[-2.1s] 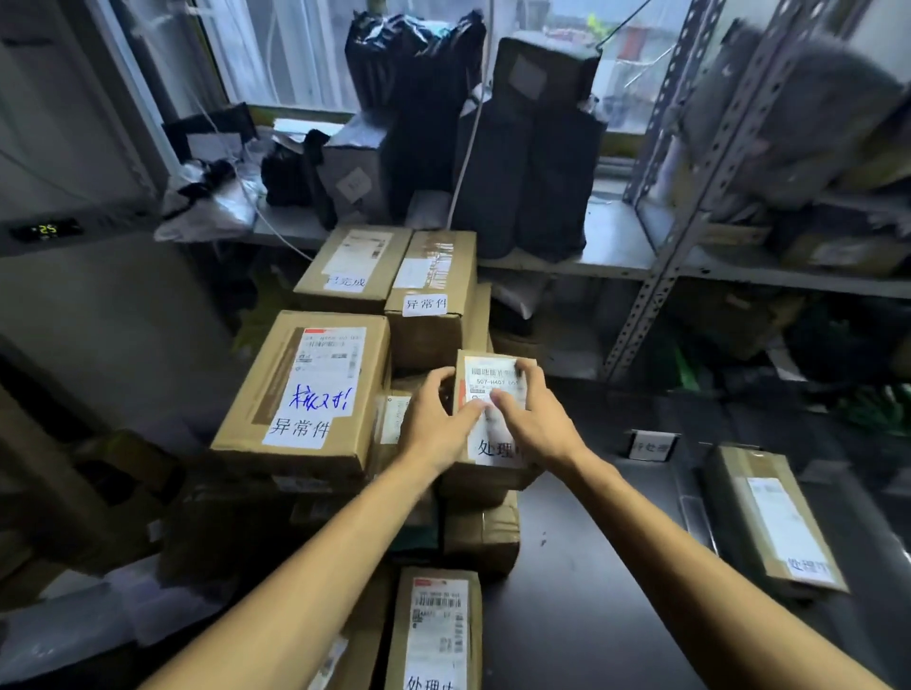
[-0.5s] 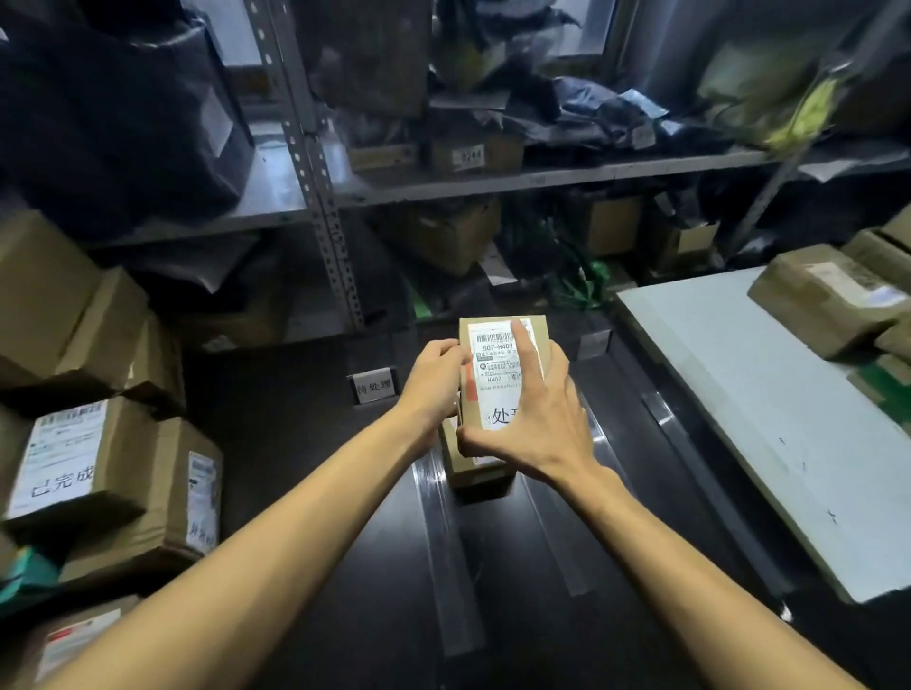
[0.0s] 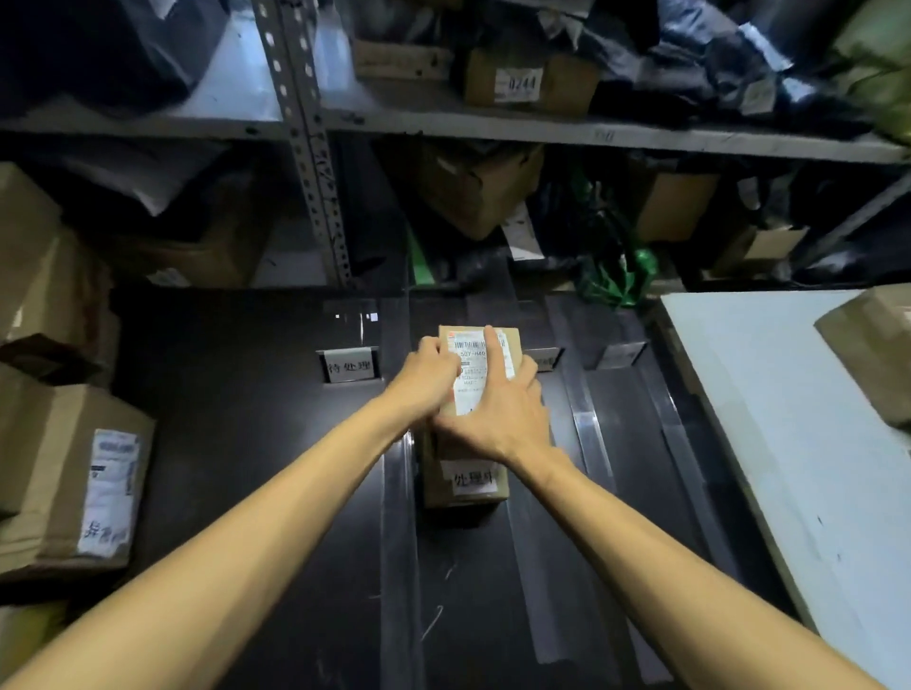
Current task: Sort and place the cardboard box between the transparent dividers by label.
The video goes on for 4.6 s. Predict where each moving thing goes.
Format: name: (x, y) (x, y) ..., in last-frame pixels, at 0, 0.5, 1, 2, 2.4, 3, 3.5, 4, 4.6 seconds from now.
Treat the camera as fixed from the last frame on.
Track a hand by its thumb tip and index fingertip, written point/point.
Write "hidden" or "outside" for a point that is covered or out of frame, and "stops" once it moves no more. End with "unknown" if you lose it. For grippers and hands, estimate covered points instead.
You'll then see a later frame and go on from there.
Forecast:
small cardboard box with orange-edged label marked 处理中: (478, 377) (469, 384) (463, 389) stops
small cardboard box covered by a white label marked 已完成: (20, 438) (20, 438) (20, 438) (20, 438) (20, 438) (14, 418) (31, 373) (252, 457) (561, 527)
left hand: (453, 353)/(453, 350) (440, 387)/(440, 351) (390, 383)/(415, 364) outside outside outside outside (187, 433)/(237, 365) (513, 546)/(548, 445)
right hand: (429, 404)/(492, 321) (440, 406)/(466, 350) (448, 363)/(439, 365) outside outside outside/(12, 372) outside/(22, 307) (163, 548)/(253, 401) (496, 611)/(610, 487)

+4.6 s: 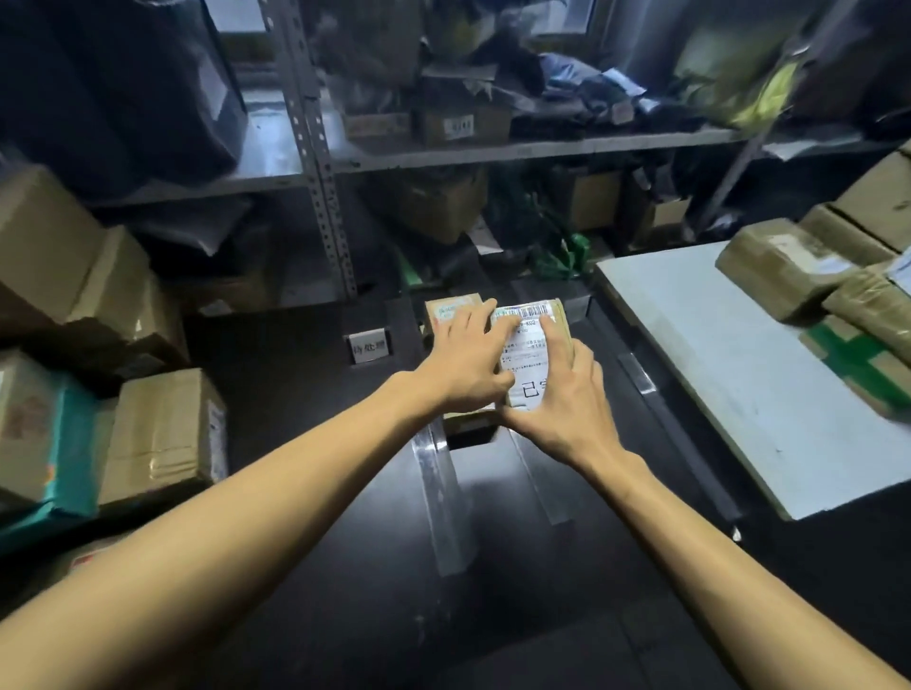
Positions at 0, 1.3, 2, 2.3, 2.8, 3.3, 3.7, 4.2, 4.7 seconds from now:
small cardboard box covered by a white label marked 已完成: (530, 356) (543, 334) (538, 351) stops
left hand: (503, 371)/(513, 313) (544, 311)/(538, 302) (529, 298)/(528, 296) (453, 278)/(461, 276) (13, 495)/(82, 470) outside outside outside outside
right hand: (499, 399)/(547, 313) (531, 355)/(540, 331) (546, 303)/(534, 312) (489, 272)/(476, 280) (171, 416)/(146, 427) outside outside outside outside

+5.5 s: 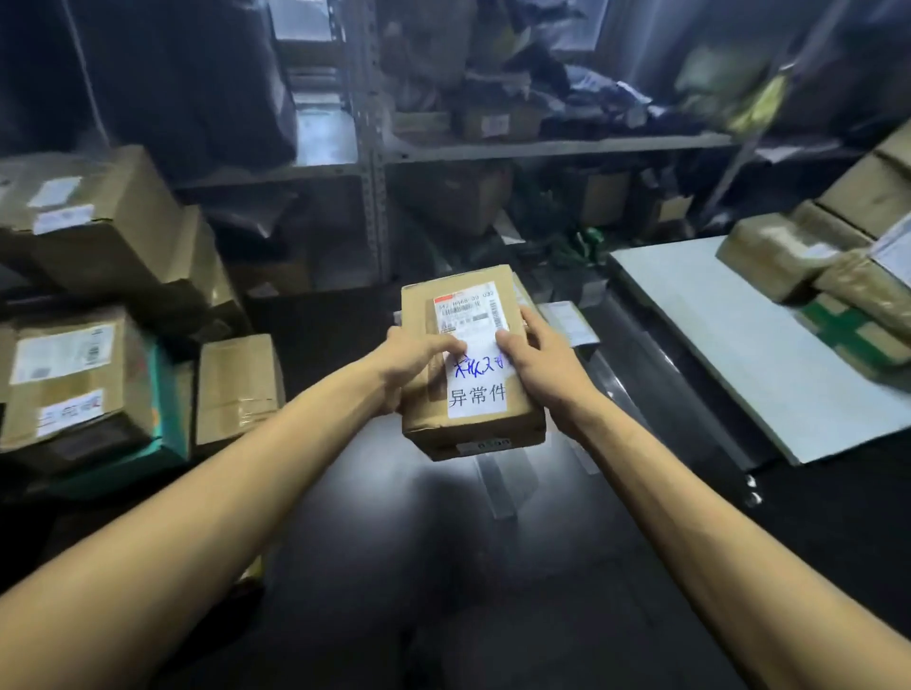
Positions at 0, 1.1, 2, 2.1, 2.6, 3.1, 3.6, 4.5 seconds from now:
wide cardboard box with blue handwriting marked 异常件: (470, 359) (664, 255) (657, 287) (651, 290) (635, 303) stops
left hand: (467, 349)/(442, 340) (667, 249)/(614, 250) (636, 282)/(632, 253) (635, 289)/(633, 272) (644, 302)/(629, 301) (634, 260)/(633, 269) (569, 323)/(562, 312) (14, 503)/(34, 475)
right hand: (502, 334)/(495, 313) (666, 264)/(691, 216) (640, 303)/(646, 262) (638, 308)/(642, 267) (639, 314)/(628, 298) (677, 239)/(669, 250) (571, 296)/(567, 315) (124, 382)/(127, 379)

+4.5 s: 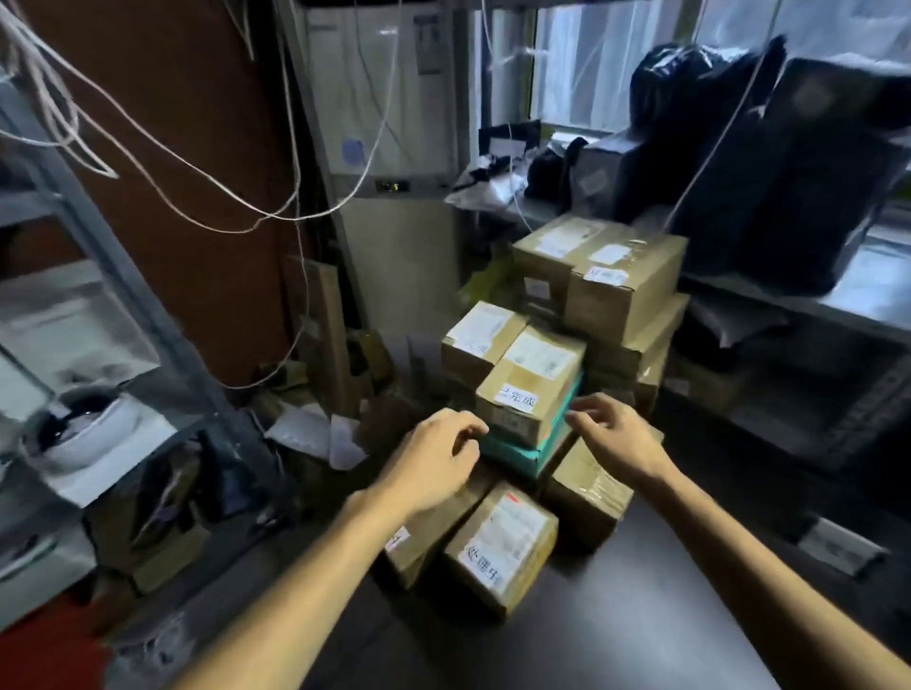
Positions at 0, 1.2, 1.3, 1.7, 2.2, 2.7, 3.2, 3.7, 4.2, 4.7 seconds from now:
long taped cardboard box marked 已完成: (531, 381) (618, 397) (642, 424) (875, 622) outside outside outside outside outside outside
left hand: (473, 441)/(489, 431) (566, 413)/(566, 400) (592, 435)/(589, 422) (807, 609)/(792, 559) outside outside outside outside outside outside
right hand: (567, 413)/(566, 408) (547, 411)/(661, 382) (550, 451)/(697, 406) (721, 660)/outside outside outside outside outside outside outside

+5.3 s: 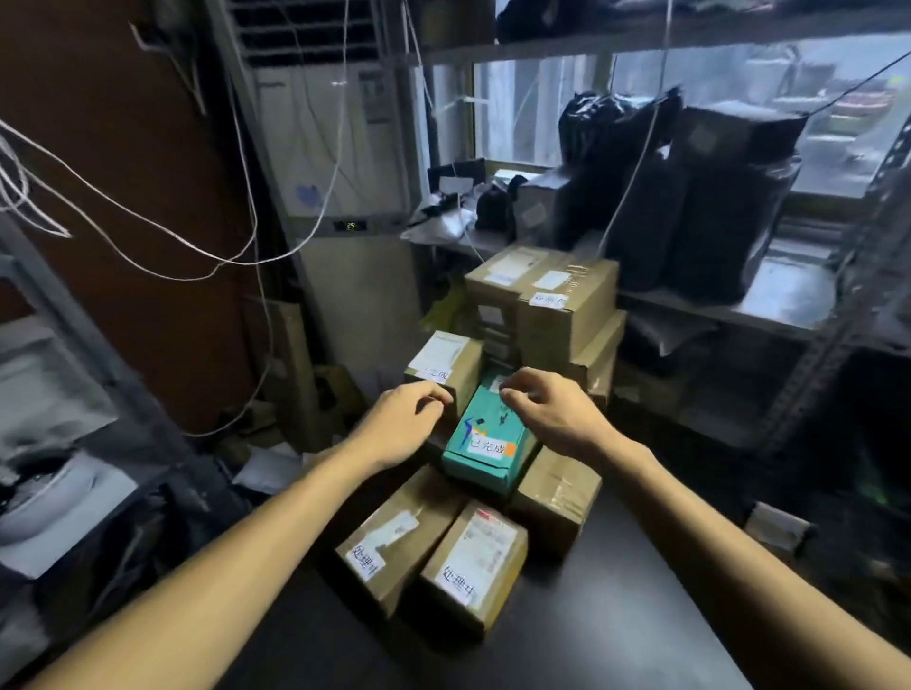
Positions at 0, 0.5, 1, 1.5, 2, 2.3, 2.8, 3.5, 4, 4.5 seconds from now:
short cardboard box with red-topped white label marked 已完成: (444, 366) (444, 366) (447, 362) (487, 374) (710, 505) outside outside outside outside outside
left hand: (437, 401)/(454, 401) (411, 366)/(414, 356) (427, 354)/(432, 354) (468, 349)/(466, 354) (692, 458)/(677, 449) (891, 576)/(864, 561) outside outside outside (706, 462)/(711, 455)
right hand: (501, 387)/(499, 388) (466, 371)/(473, 366) (454, 363)/(473, 354) (494, 374)/(513, 363) (735, 521)/(768, 509) outside outside outside outside (768, 470)/(744, 456)

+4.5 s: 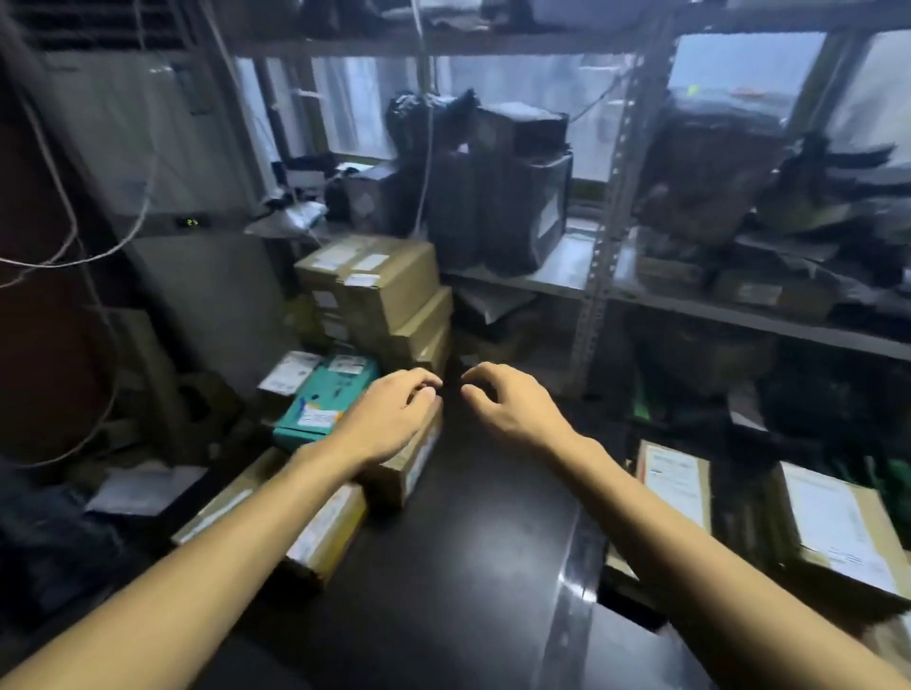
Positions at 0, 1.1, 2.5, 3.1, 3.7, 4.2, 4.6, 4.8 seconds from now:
teal box marked 已完成: (326, 400) (345, 408) (408, 414) (567, 505) (801, 432) (881, 492) (895, 507) (904, 511)
left hand: (428, 389)/(441, 385) (314, 393)/(321, 386) (393, 400)/(397, 389) (543, 468)/(565, 466) (756, 397)/(755, 400) (832, 512)/(830, 466) (832, 514)/(810, 474) (836, 501)/(806, 466)
right hand: (465, 386)/(463, 381) (330, 398)/(359, 379) (347, 427)/(423, 391) (532, 503)/(598, 489) (713, 473)/(804, 436) (816, 529)/(874, 487) (830, 543)/(867, 495) (856, 537)/(880, 491)

